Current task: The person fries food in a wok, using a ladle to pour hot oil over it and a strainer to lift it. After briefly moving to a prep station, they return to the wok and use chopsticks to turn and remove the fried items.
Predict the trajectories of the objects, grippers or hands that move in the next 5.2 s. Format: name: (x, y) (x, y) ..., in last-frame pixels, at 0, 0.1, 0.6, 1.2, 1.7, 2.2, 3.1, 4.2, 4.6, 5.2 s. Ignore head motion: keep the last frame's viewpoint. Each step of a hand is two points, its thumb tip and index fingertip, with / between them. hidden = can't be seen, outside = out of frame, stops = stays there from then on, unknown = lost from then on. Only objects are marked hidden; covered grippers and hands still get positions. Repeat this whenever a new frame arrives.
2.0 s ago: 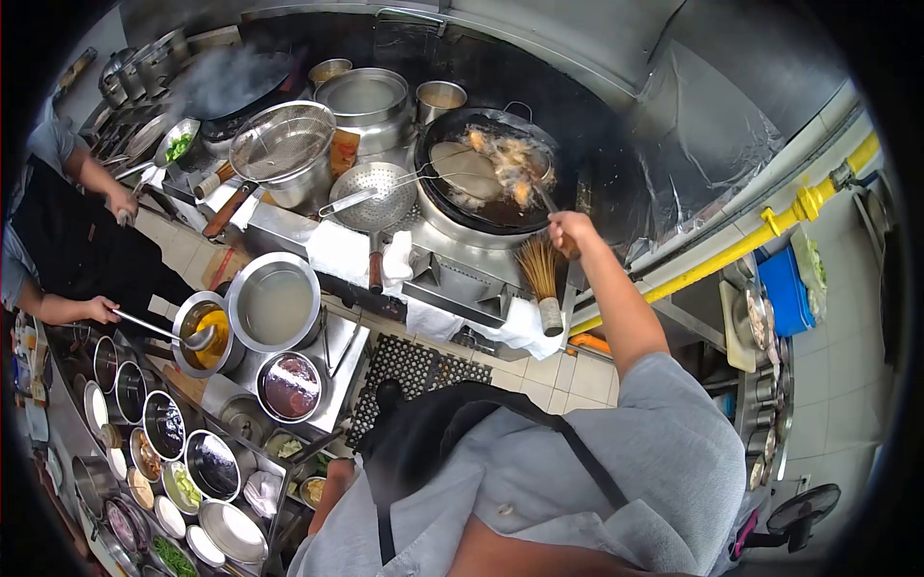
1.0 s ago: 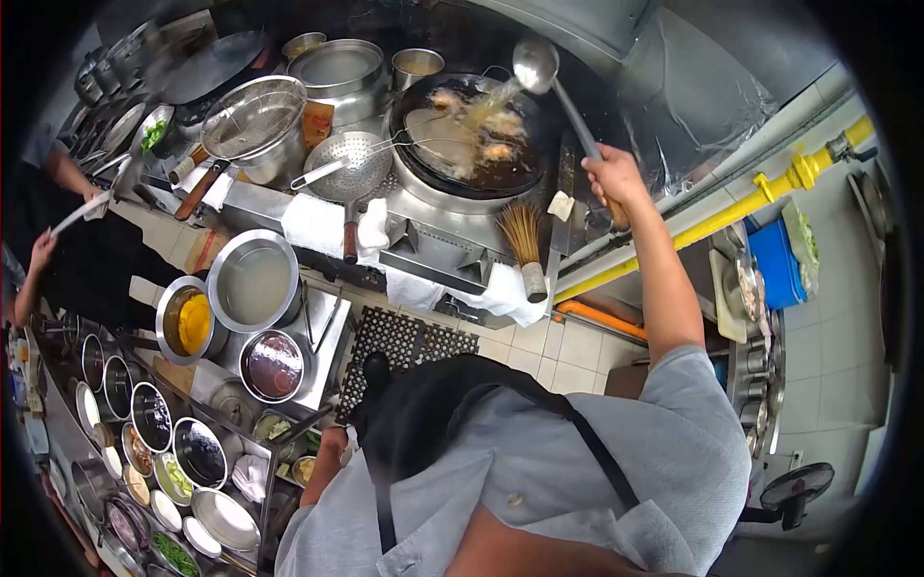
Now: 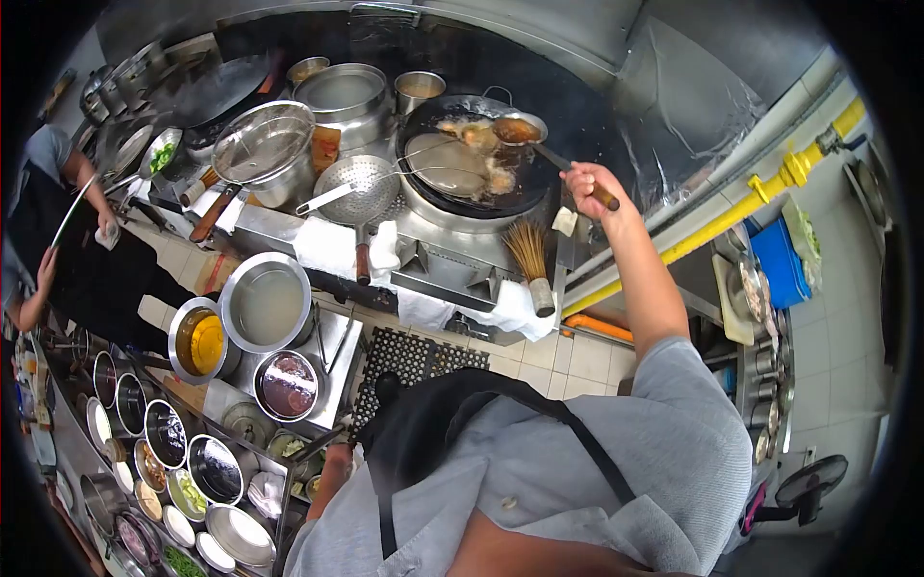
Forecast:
long steel ladle with wooden grip: (546, 151) (555, 140) (562, 127) (522, 161) (543, 123) (542, 134) (533, 145) (520, 174) (554, 118) (542, 198)
fine mesh skimmer with wire handle: (439, 164) (439, 164) (439, 164) (431, 152) (455, 153) (445, 154) (451, 156) (445, 153) (459, 146) (449, 156)
left hand: (349, 445)/(350, 444) (349, 445)/(350, 443) (362, 449)/(361, 445) (308, 221)/(299, 194) (352, 187)/(352, 175) (338, 192)/(340, 176) (352, 206)/(348, 195) (352, 201)/(354, 182) (369, 172)/(372, 156) (342, 222)/(347, 192)
right hand: (573, 163)/(569, 171) (583, 154)/(582, 162) (576, 169)/(581, 173) (544, 168)/(553, 175) (569, 148)/(573, 155) (557, 182)/(560, 185) (558, 163)/(559, 172) (536, 199)/(537, 204) (560, 167)/(562, 168) (547, 259)/(553, 245)

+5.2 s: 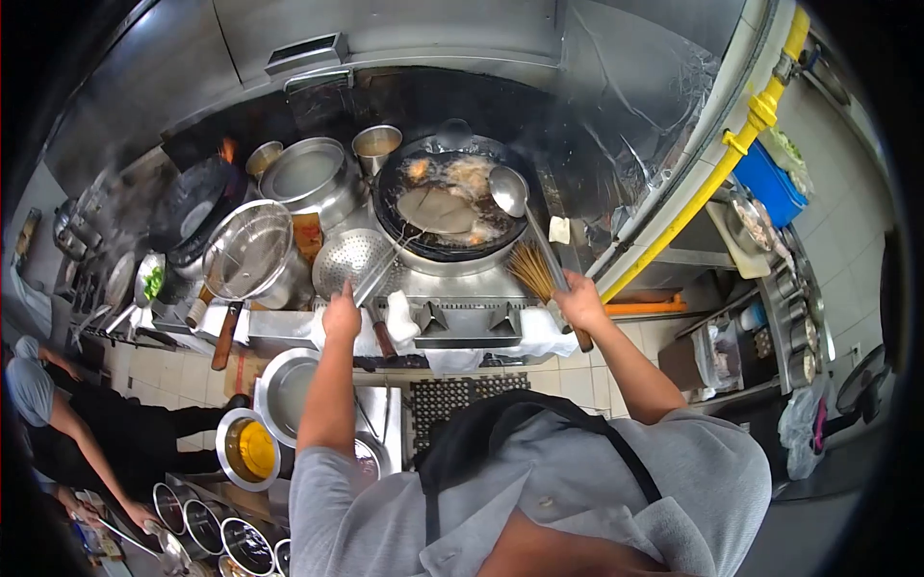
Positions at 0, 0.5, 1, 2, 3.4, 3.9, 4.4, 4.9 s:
long steel ladle with wooden grip: (534, 226) (552, 229) (562, 236) (521, 223) (484, 188) (521, 186) (487, 169) (493, 211)
fine mesh skimmer with wire handle: (432, 212) (445, 213) (445, 213) (415, 197) (421, 191) (425, 187) (447, 189) (440, 185)
batch of golden fried chicken pieces: (465, 177) (465, 177) (465, 177) (475, 197) (518, 200) stops
left hand: (351, 308)/(346, 278) (372, 410)/(356, 398) (434, 418)/(428, 418) (413, 273)/(416, 279) (417, 278)/(418, 282) (420, 274)/(416, 278) (433, 279)/(432, 284) (421, 275)/(419, 281)
right hand: (557, 285)/(559, 268) (571, 296)/(570, 282) (578, 300)/(574, 290) (525, 250)/(533, 258) (519, 238)/(520, 231) (558, 239)/(558, 236) (511, 226)/(513, 221) (511, 223)/(521, 231)

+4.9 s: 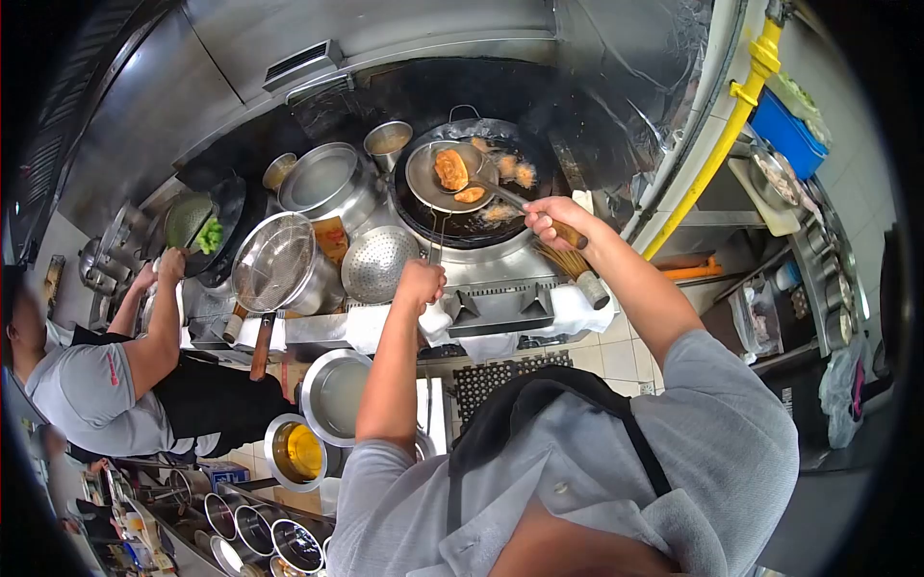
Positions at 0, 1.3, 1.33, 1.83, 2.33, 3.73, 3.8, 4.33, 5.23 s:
long steel ladle with wooden grip: (505, 195) (466, 132) (468, 133) (436, 194) (408, 209) outside outside (478, 310) (553, 153)
fine mesh skimmer with wire handle: (448, 176) (418, 160) (420, 158) (379, 158) (269, 264) (272, 252) (272, 252) (272, 252) (281, 236)
large golden fried chicken piece: (450, 169) (419, 163) (418, 157) (394, 174) (340, 231) outside outside outside hidden
left hand: (443, 266)/(441, 273) (418, 262)/(418, 266) (419, 260)/(419, 263) (364, 266)/(365, 276) (273, 374)/(278, 384) outside outside (433, 527)/(428, 516) (304, 308)/(309, 306)
right hand: (525, 204)/(536, 211) (510, 170)/(511, 173) (508, 171)/(509, 174) (500, 214)/(490, 221) (527, 205)/(504, 209) outside outside (600, 335)/(567, 334) (598, 215)/(591, 208)

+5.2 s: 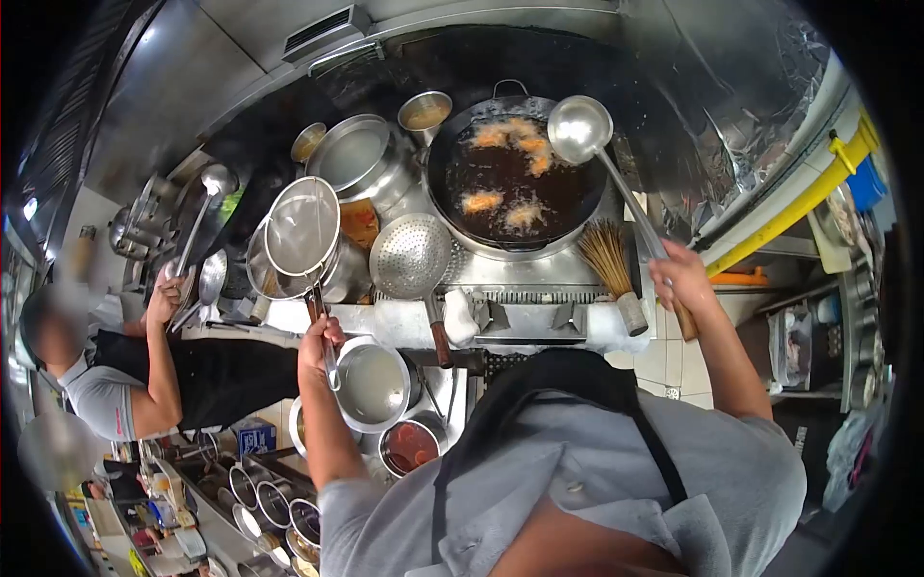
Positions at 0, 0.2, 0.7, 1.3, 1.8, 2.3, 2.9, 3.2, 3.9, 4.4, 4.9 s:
long steel ladle with wooden grip: (612, 173) (577, 135) (539, 126) (556, 124) (572, 132) (596, 170) (576, 141) (553, 129) (566, 156) (592, 196) (594, 176)
fine mesh skimmer with wire handle: (303, 228) (344, 181) (433, 118) (447, 124) (476, 173) (525, 184) (518, 178) (509, 166) (500, 170) (530, 178) (523, 182)
large wire strainer with wooden handle: (284, 257) (319, 203) (413, 110) (428, 114) (459, 168) (509, 184) (505, 182) (498, 169) (487, 174) (516, 187) (511, 192)
batch of golden fried chicken pieces: (511, 162) (511, 162) (511, 162) (511, 162) (511, 162) (539, 176) (530, 170) (524, 160) (523, 171) (546, 180) (539, 182)
left hand: (324, 318)/(329, 316) (349, 301)/(349, 297) (408, 208)/(400, 207) (416, 208)/(407, 209) (462, 242)/(462, 248) (518, 237)/(518, 242) (508, 232)/(507, 236) (507, 205)/(506, 208) (471, 240)/(467, 246) (497, 253)/(494, 257) (484, 270)/(480, 274)
right hand: (653, 262)/(647, 248) (621, 201)/(616, 187) (589, 155)/(585, 145) (607, 148)/(602, 143) (622, 152)/(615, 149) (635, 219)/(641, 225) (618, 195)/(620, 192) (588, 168)/(590, 164) (616, 213)/(611, 198) (620, 268)/(619, 243) (624, 259)/(623, 235)

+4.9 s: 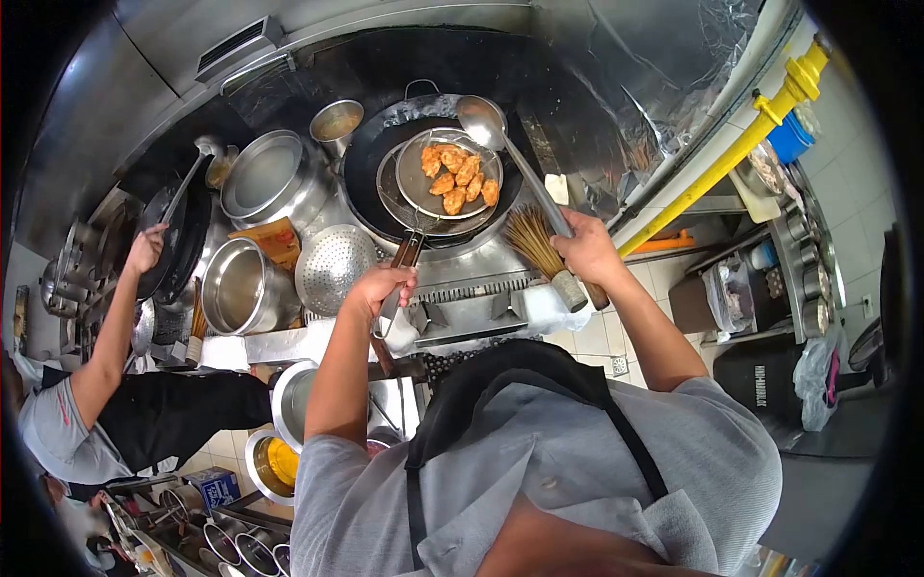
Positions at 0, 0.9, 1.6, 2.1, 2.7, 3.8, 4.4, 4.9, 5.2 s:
long steel ladle with wooden grip: (517, 159) (517, 168) (531, 169) (532, 175) (537, 137) (347, 251) (322, 284) stops
fine mesh skimmer with wire handle: (445, 175) (437, 168) (442, 163) (441, 161) (451, 175) (394, 211) (394, 211) (419, 192) (448, 158)
large wire strainer with wooden handle: (430, 189) (413, 180) (416, 173) (416, 172) (438, 181) (226, 266) (225, 280) stops
batch of golden fried chicken pieces: (458, 176) (451, 185) (453, 186) (459, 191) (418, 192) stops
left hand: (416, 270)/(412, 274) (395, 272)/(393, 270) (395, 269)/(391, 268) (391, 264)/(387, 265) (385, 258)/(378, 252) (235, 360)/(250, 363) (271, 403)/(284, 402) (407, 339)/(397, 340) (479, 336)/(469, 328)
right hand: (557, 236)/(552, 212) (560, 246)/(555, 221) (569, 250)/(566, 227) (569, 253)/(567, 231) (563, 221)/(560, 199) (351, 297)/(344, 274) (329, 355)/(325, 337) (414, 290)/(427, 257) (533, 262)/(531, 233)

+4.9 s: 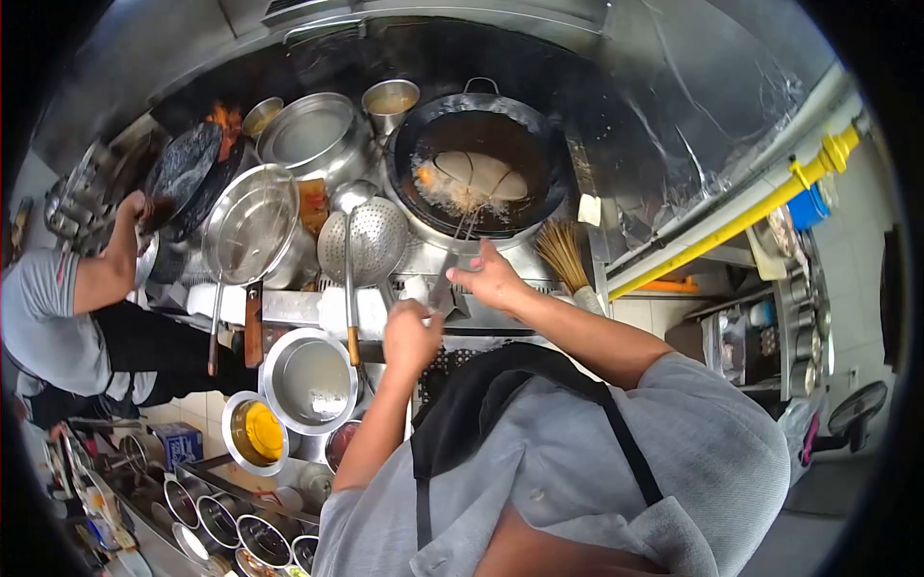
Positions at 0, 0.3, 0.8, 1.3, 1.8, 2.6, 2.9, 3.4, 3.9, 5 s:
fine mesh skimmer with wire handle: (478, 179) (512, 154) (551, 118) (552, 140) (479, 127) (599, 132) (577, 96) (501, 172) (476, 166) (469, 161)
left hand: (441, 318)/(429, 317) (522, 324)/(511, 316) (465, 359)/(452, 353) (432, 384)/(423, 379) (431, 390)/(420, 387) (439, 375)/(429, 368) (446, 372)/(438, 367) (436, 388)/(428, 382) (445, 383)/(436, 379) (450, 376)/(437, 372)
right hand: (457, 271)/(474, 243) (578, 266)/(578, 241) (631, 210)/(622, 206) (613, 206)/(612, 210) (527, 192)/(528, 198) (630, 214)/(631, 203) (631, 200)/(627, 186) (565, 248)/(562, 236) (557, 259)/(550, 256) (559, 267)/(548, 252)

